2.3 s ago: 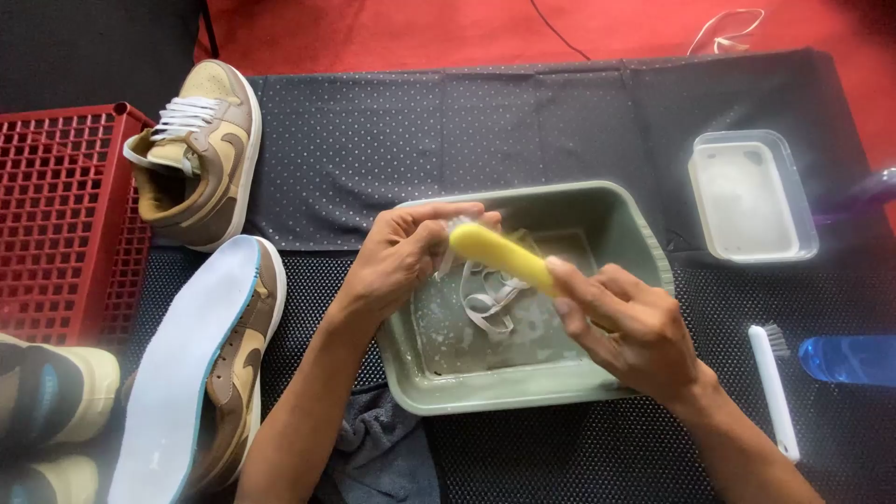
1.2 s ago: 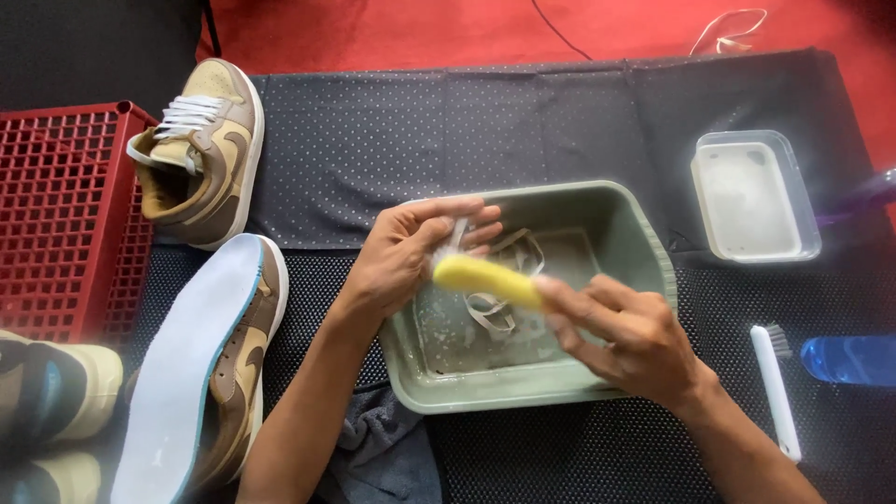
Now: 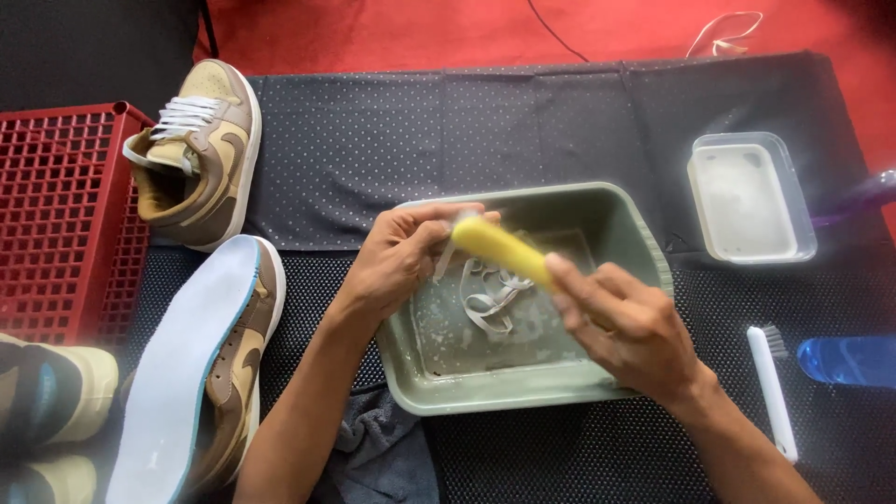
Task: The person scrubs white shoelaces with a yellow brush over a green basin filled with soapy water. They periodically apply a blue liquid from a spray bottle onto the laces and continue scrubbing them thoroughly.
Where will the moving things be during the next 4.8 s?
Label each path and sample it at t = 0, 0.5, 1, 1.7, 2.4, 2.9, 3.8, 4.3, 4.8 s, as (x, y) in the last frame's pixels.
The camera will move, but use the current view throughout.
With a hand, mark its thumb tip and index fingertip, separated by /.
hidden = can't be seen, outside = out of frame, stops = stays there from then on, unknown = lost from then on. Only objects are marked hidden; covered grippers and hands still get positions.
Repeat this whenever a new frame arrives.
yellow scrub brush: (532, 266) (503, 341) (508, 314) (514, 302) (524, 283) (511, 308) (516, 296) (535, 264) (519, 295)
white shoelaces: (490, 288) (496, 275) (495, 272) (496, 270) (489, 298) (497, 272) (491, 303) (489, 288) (491, 302)
right hand: (561, 299)/(543, 266) (538, 349)/(510, 331) (545, 330)/(518, 305) (551, 320)/(522, 294) (556, 319)/(536, 276) (547, 327)/(519, 297) (553, 322)/(531, 290) (565, 296)/(545, 261) (552, 317)/(527, 288)

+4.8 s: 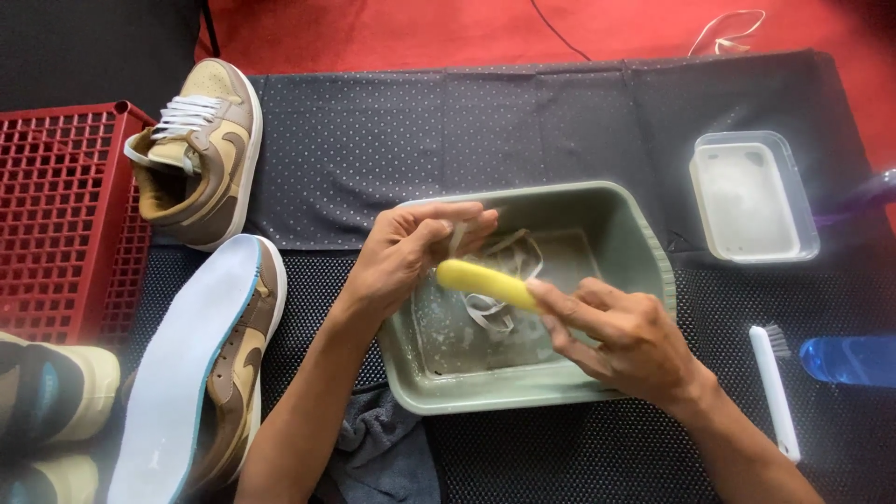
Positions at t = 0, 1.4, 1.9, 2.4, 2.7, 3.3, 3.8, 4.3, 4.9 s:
yellow scrub brush: (521, 293) (541, 266) (525, 280) (509, 320) (524, 286) (518, 295) (525, 281) (515, 297) (546, 260)
white shoelaces: (493, 300) (491, 289) (490, 297) (498, 274) (491, 298) (500, 263) (492, 298) (499, 266) (494, 285)
right hand: (554, 315)/(529, 285) (569, 306)/(554, 263) (557, 311)/(534, 278) (546, 333)/(515, 310) (558, 313)/(535, 282) (555, 320)/(534, 290) (560, 308)/(534, 276) (553, 315)/(527, 292) (573, 295)/(560, 260)

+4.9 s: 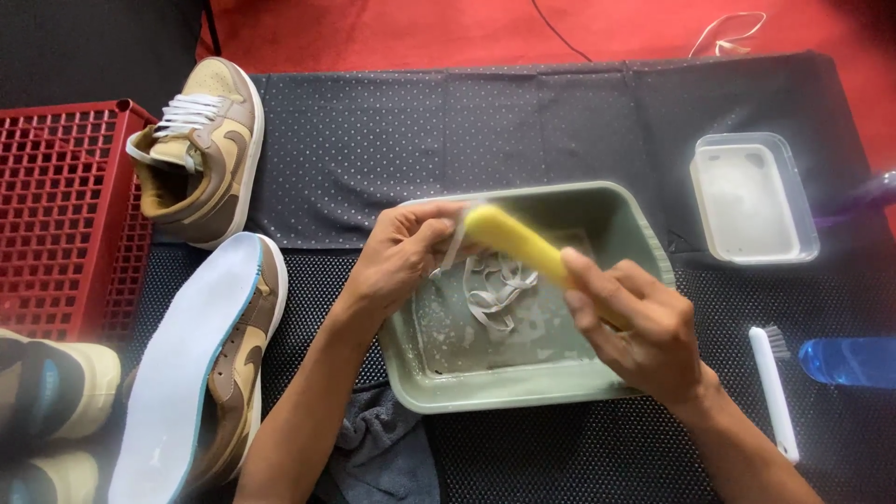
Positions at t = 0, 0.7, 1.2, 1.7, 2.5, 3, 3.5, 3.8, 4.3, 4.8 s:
yellow scrub brush: (546, 260) (511, 307) (535, 264) (529, 280) (530, 278) (521, 303) (531, 278) (509, 325) (532, 284) (580, 254)
right hand: (573, 295)/(560, 260) (550, 329)/(525, 300) (564, 297)/(550, 263) (560, 305)/(541, 273) (563, 302)/(544, 271) (548, 320)/(532, 289) (564, 305)/(552, 271) (541, 334)/(522, 308) (562, 309)/(546, 277) (608, 284)/(602, 246)

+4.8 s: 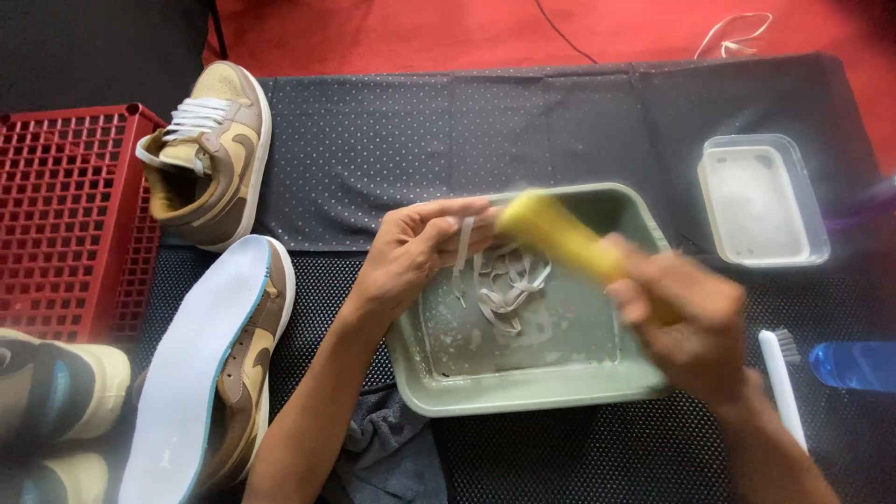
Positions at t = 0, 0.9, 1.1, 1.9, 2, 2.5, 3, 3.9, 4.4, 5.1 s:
yellow scrub brush: (588, 255) (804, 200) (635, 246) (542, 283) (540, 292) (556, 283) (560, 264) (543, 275) (532, 301) (538, 283)
white shoelaces: (504, 281) (505, 277) (504, 278) (501, 297) (501, 300) (502, 294) (504, 285) (500, 292) (507, 270) (499, 299)
left hand: (460, 222)/(483, 200) (465, 220)/(491, 197) (461, 225)/(490, 204) (468, 232)/(492, 209) (468, 232)/(493, 211) (470, 229)/(496, 206) (475, 229)/(501, 217) (465, 225)/(493, 208) stops
right hand: (616, 286)/(611, 248) (794, 242)/(833, 194) (652, 292)/(663, 235) (574, 311)/(558, 278) (579, 322)/(558, 286) (587, 320)/(579, 285) (584, 299)/(581, 259) (575, 302)/(552, 272) (567, 322)/(543, 298) (571, 313)/(545, 284)

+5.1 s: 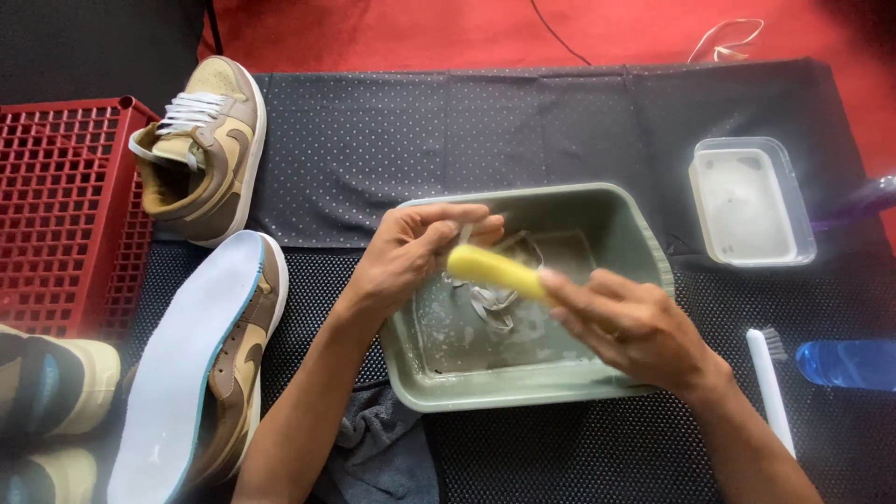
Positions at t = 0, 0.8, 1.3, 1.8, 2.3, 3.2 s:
yellow scrub brush: (531, 281) (526, 296) (525, 306) (549, 264) (534, 281) (597, 274)
white shoelaces: (493, 297) (502, 269) (501, 273) (498, 288) (494, 297) (493, 282)
right hand: (564, 310)/(538, 281) (560, 318)/(536, 290) (563, 328)/(537, 304) (578, 297)/(562, 262) (571, 305)/(548, 275) (616, 308)/(622, 275)

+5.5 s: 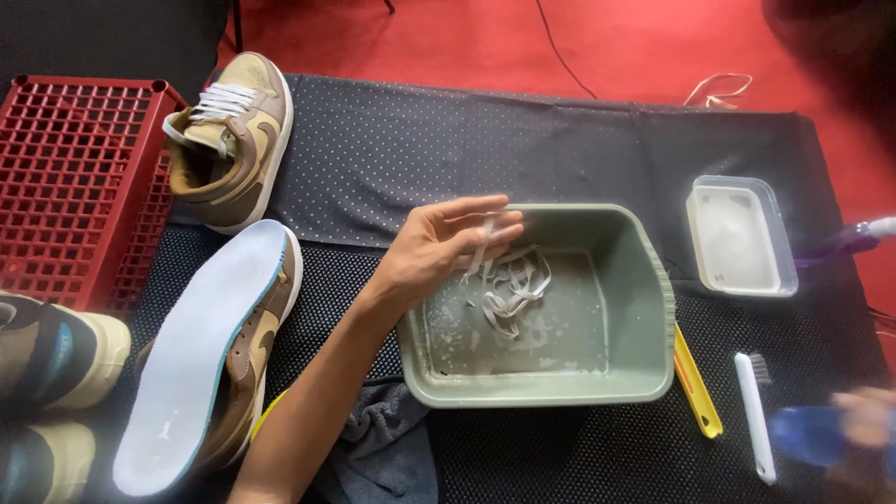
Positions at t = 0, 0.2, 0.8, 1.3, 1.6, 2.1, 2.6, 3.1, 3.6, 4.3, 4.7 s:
blue spray bottle: (833, 437) (718, 403) (596, 326) (589, 316) (584, 313) stops
left hand: (489, 239)/(504, 198) (491, 248)/(503, 195) (497, 271)/(511, 199) (502, 259)/(522, 210) (501, 262)/(516, 198) (507, 266)/(528, 209) (506, 268)/(531, 217) (506, 271)/(534, 222) (505, 271)/(533, 224) (505, 260)/(528, 212) (501, 264)/(526, 217)
right hand: (839, 392)/(821, 398) (676, 425)/(689, 352) (556, 333)/(545, 274) (548, 326)/(538, 279) (547, 327)/(527, 262) (538, 338)/(529, 264) (534, 334)/(530, 268) (533, 330)/(531, 271) (532, 329)/(534, 277) (534, 327)/(533, 269) (538, 325)/(538, 264)

